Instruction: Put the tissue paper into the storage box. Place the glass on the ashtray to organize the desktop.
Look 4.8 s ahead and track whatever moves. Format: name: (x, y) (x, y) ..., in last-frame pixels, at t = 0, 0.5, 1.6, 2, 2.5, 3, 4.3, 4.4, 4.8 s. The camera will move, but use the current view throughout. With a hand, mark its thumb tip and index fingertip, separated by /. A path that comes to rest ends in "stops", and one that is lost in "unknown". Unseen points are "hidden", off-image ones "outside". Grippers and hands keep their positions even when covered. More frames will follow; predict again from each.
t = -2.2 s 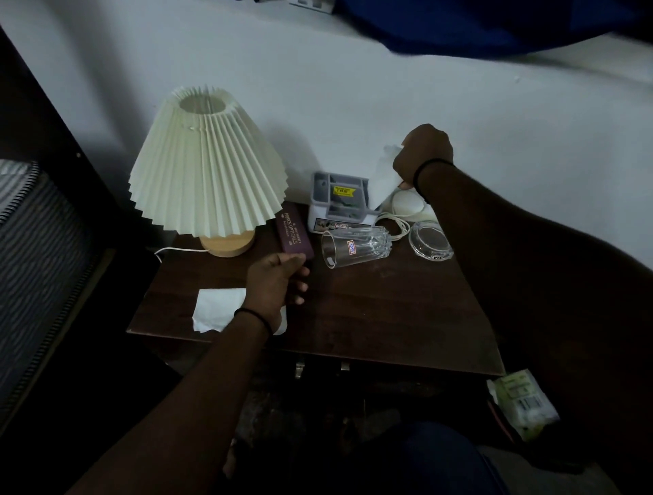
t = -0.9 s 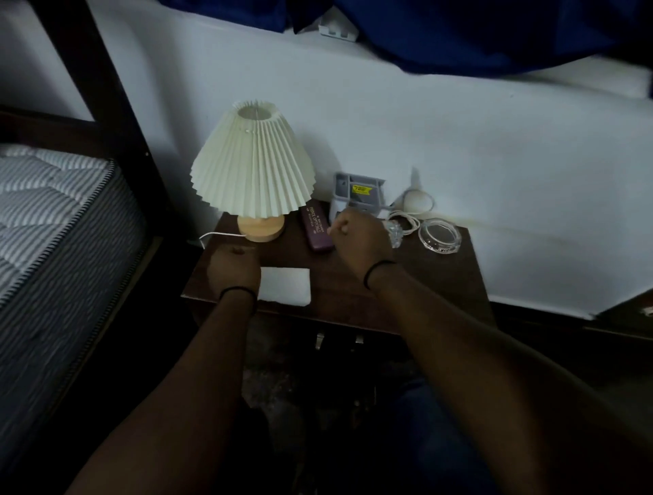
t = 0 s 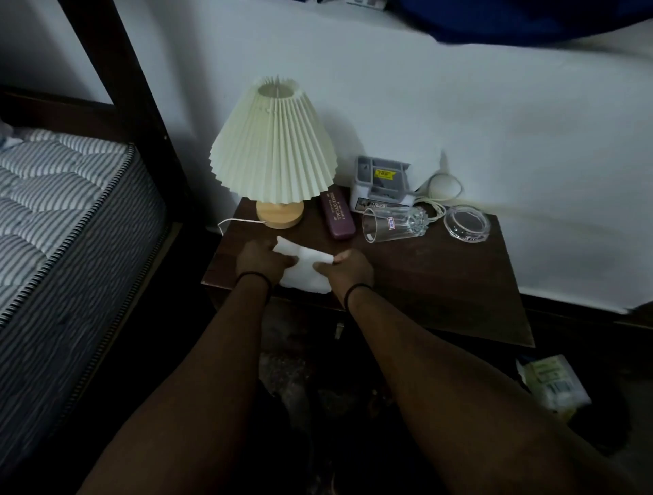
white folded tissue: (303, 266) (334, 256) (395, 155) (377, 152) (368, 166) (369, 161) stops
clear drinking glass: (394, 223) (394, 223) (394, 223) (394, 223) (394, 223) (394, 223) (394, 237) (402, 246) (414, 247)
left hand: (297, 256)/(275, 245) (323, 247)/(328, 234) (326, 239)/(327, 244) (324, 227)/(325, 232) (322, 227)/(323, 232) (324, 228)/(325, 232) (383, 270)/(360, 240) (393, 272)/(367, 234) (425, 268)/(413, 230)
right hand: (314, 264)/(331, 263) (351, 252)/(348, 248) (415, 143)/(422, 127) (399, 133)/(401, 130) (382, 148)/(385, 144) (389, 136)/(398, 142) (412, 224)/(415, 228) (426, 234)/(423, 241) (447, 217)/(435, 250)

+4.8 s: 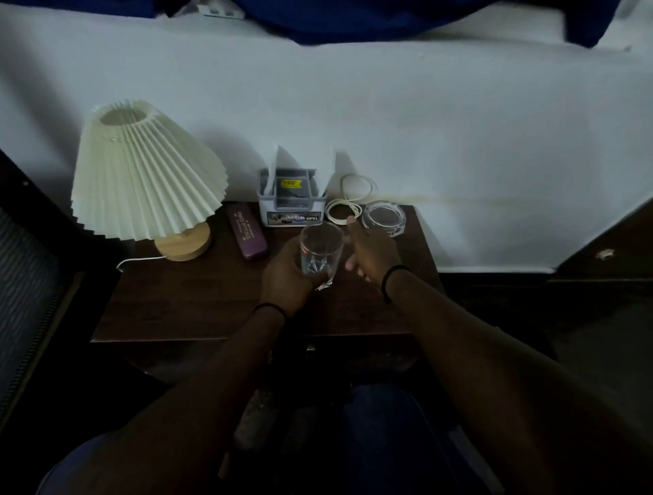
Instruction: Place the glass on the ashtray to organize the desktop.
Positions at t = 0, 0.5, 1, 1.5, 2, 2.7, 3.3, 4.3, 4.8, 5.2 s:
clear drinking glass: (320, 255) (332, 245) (333, 241) (330, 243) (306, 261) (302, 260) (303, 263) (384, 242) (381, 243) (380, 246)
clear glass ashtray: (384, 217) (380, 214) (378, 214) (372, 239) (379, 261) (374, 267) (387, 278) (387, 278) (387, 278) (372, 270)
left hand: (335, 275)/(316, 238) (345, 262)/(322, 233) (345, 260)/(325, 233) (344, 260)/(323, 234) (321, 281)/(296, 254) (318, 278)/(293, 256) (310, 280)/(282, 250) (274, 276)/(261, 253) (282, 262)/(249, 229) (277, 265)/(253, 233)
right hand: (348, 219)/(345, 254) (375, 225)/(377, 214) (363, 229)/(379, 205) (359, 255)/(369, 239) (381, 243)/(382, 253) (402, 260)/(402, 271) (304, 242)/(320, 220) (369, 245)/(401, 217) (358, 260)/(413, 224) (347, 284)/(405, 242)

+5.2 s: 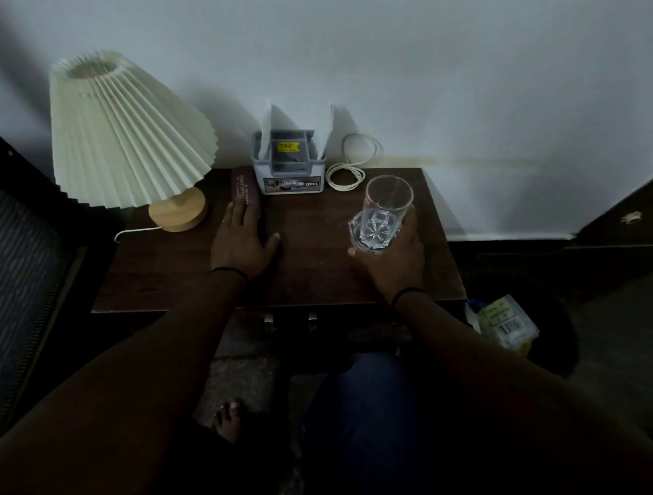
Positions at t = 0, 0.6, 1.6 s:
clear drinking glass: (384, 211) (386, 210) (403, 155)
clear glass ashtray: (372, 234) (369, 230) (395, 179)
left hand: (276, 234)/(250, 201) (266, 236)/(246, 200) (349, 229)/(339, 203)
right hand: (349, 252)/(411, 206) (351, 244)/(409, 210) (379, 194)/(432, 158)

